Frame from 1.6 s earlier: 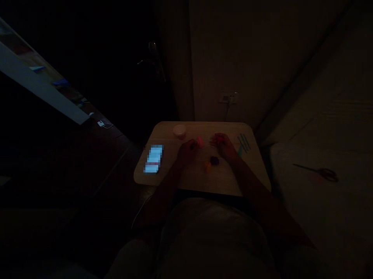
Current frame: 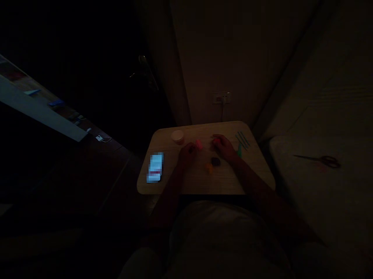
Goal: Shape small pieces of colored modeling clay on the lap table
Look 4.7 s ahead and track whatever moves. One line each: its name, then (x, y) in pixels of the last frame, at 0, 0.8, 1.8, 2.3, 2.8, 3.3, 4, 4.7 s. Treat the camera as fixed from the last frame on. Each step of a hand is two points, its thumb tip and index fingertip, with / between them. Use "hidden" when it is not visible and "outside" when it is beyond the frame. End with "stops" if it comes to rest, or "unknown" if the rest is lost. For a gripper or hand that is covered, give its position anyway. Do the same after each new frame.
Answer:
right hand: (213, 141)/(212, 137) (213, 141)/(213, 143) (210, 145)/(214, 147) (208, 147)/(215, 150) (212, 140)/(220, 149) (211, 143)/(214, 149) (212, 144)/(212, 145) (213, 141)/(215, 142)

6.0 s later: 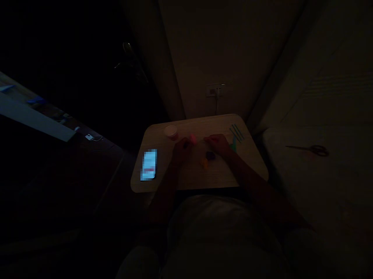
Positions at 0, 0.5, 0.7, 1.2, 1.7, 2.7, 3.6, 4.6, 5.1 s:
red modeling clay: (212, 140) (210, 138) (210, 137) (208, 135) (208, 137) (209, 135) (209, 135) (208, 139) (205, 135)
right hand: (204, 138)/(212, 145) (209, 132)/(215, 142) (208, 134)/(211, 139) (205, 139)/(205, 133) (205, 139)/(205, 141) (208, 135)/(206, 138) (207, 136)/(207, 138) (207, 139)/(204, 142) (206, 137)/(203, 132)

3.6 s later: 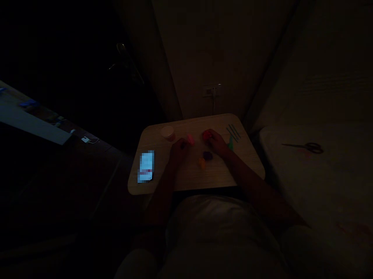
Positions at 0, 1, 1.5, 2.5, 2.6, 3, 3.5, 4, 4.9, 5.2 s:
red modeling clay: (206, 136) (205, 139) (202, 136) (206, 133) (206, 133) (211, 133) (211, 131) (213, 131) (213, 135) (215, 134)

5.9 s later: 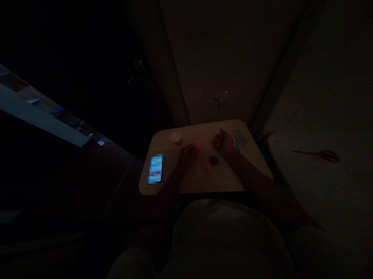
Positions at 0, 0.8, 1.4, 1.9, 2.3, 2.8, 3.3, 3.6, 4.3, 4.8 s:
red modeling clay: (219, 139) (217, 140) (221, 139) (220, 139) (218, 138) (226, 139) (227, 139) (220, 137) stops
right hand: (220, 126)/(223, 139) (215, 136)/(216, 134) (218, 132)/(219, 134) (218, 135)/(221, 135) (218, 136)/(218, 133) (228, 127)/(229, 141) (228, 128)/(229, 140) (217, 134)/(219, 132) (219, 132)/(219, 132) (218, 135)/(220, 134)

